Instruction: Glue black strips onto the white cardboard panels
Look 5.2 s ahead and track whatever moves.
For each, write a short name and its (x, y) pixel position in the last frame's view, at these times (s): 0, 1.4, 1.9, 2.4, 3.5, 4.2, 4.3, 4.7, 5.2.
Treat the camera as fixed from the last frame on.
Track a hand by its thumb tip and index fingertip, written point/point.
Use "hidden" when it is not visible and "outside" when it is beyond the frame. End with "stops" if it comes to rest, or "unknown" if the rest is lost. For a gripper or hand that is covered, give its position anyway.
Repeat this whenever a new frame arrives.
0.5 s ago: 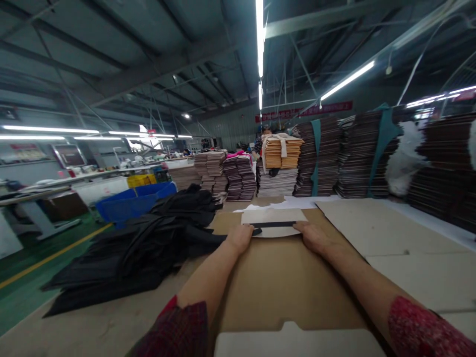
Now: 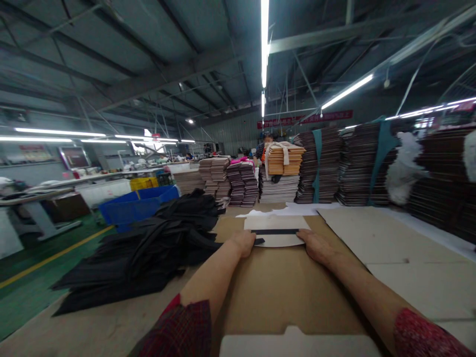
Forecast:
white cardboard panel with black strip: (277, 234) (282, 242) stops

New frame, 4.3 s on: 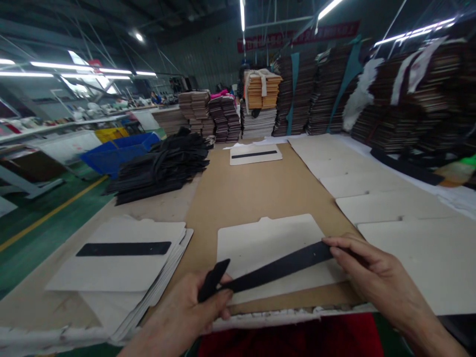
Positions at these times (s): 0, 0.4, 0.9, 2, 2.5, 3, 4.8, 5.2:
white cardboard panel: (272, 250) (272, 250) (272, 250) (272, 250) (272, 250) (272, 250) (271, 194) (251, 133)
bundle of black strips: (213, 280) (209, 254) (212, 255) (219, 257) (222, 252) (221, 250) (227, 200) (233, 137)
black strip: (277, 269) (266, 252) (266, 251) (274, 253) (277, 251) (274, 250) (270, 199) (258, 170)
left hand: (235, 291)/(234, 294) (228, 261)/(223, 263) (228, 258)/(222, 263) (226, 264)/(228, 263) (226, 260)/(224, 259) (226, 260)/(221, 253) (207, 211)/(222, 212) (226, 140)/(229, 140)
right hand: (333, 250)/(323, 242) (319, 239)/(315, 239) (320, 238)/(313, 238) unknown

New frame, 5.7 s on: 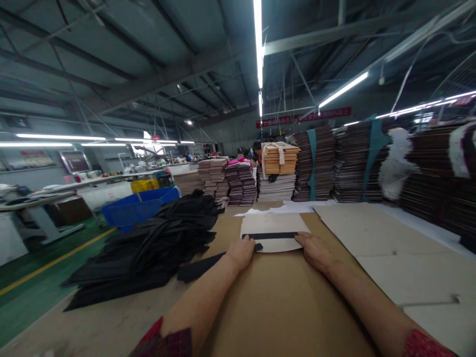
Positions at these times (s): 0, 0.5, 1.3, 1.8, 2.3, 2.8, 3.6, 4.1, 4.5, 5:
bundle of black strips: (212, 264) (262, 338) hidden hidden hidden hidden hidden outside outside outside
right hand: (305, 245)/(294, 239) (332, 260)/(315, 239) unknown

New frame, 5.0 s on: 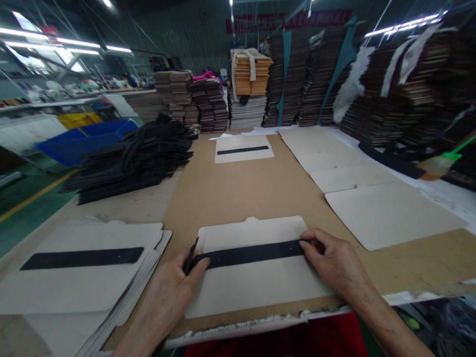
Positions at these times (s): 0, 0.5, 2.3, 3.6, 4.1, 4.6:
white cardboard panel: (256, 266) (256, 266) (256, 266) hidden (242, 146) (237, 145)
bundle of black strips: (190, 257) (190, 257) (209, 260) hidden (198, 170) (184, 172)
black strip: (251, 254) (250, 255) (254, 258) hidden (241, 155) (236, 147)
left hand: (206, 257)/(204, 254) (207, 257)/(205, 254) (204, 269)/(211, 258) unknown
right hand: (304, 242)/(301, 242) (305, 245)/(300, 243) (306, 253)/(300, 247) unknown

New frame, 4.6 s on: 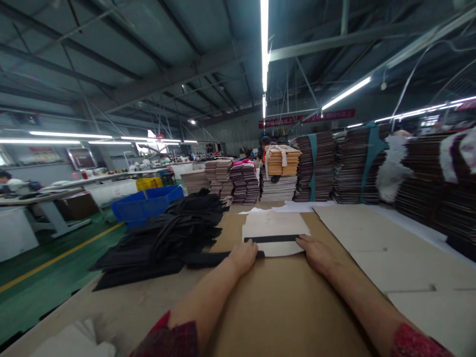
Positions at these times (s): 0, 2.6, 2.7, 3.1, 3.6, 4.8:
white cardboard panel: (275, 236) (284, 242) stops
bundle of black strips: (212, 259) hidden outside hidden hidden outside
black strip: (274, 239) (282, 245) stops

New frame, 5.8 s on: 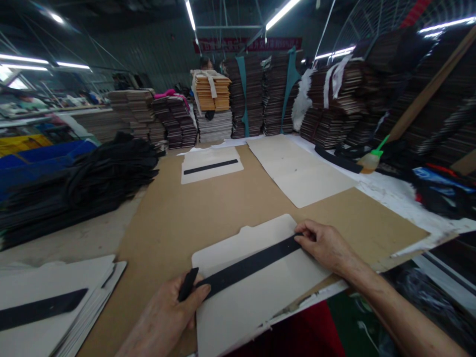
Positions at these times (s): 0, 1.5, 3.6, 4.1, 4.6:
white cardboard panel: (254, 278) (254, 278) (254, 278) (243, 276) (213, 164)
bundle of black strips: (187, 285) (202, 289) (220, 325) (207, 297) (172, 169)
black strip: (251, 265) (261, 265) (258, 273) (252, 272) (216, 167)
left hand: (210, 283)/(200, 299) (208, 294)/(205, 296) (198, 332)/(222, 292) (188, 307)/(201, 299) (156, 176)/(176, 173)
right hand: (298, 237)/(296, 236) (300, 239)/(299, 242) (305, 282)/(292, 266) unknown

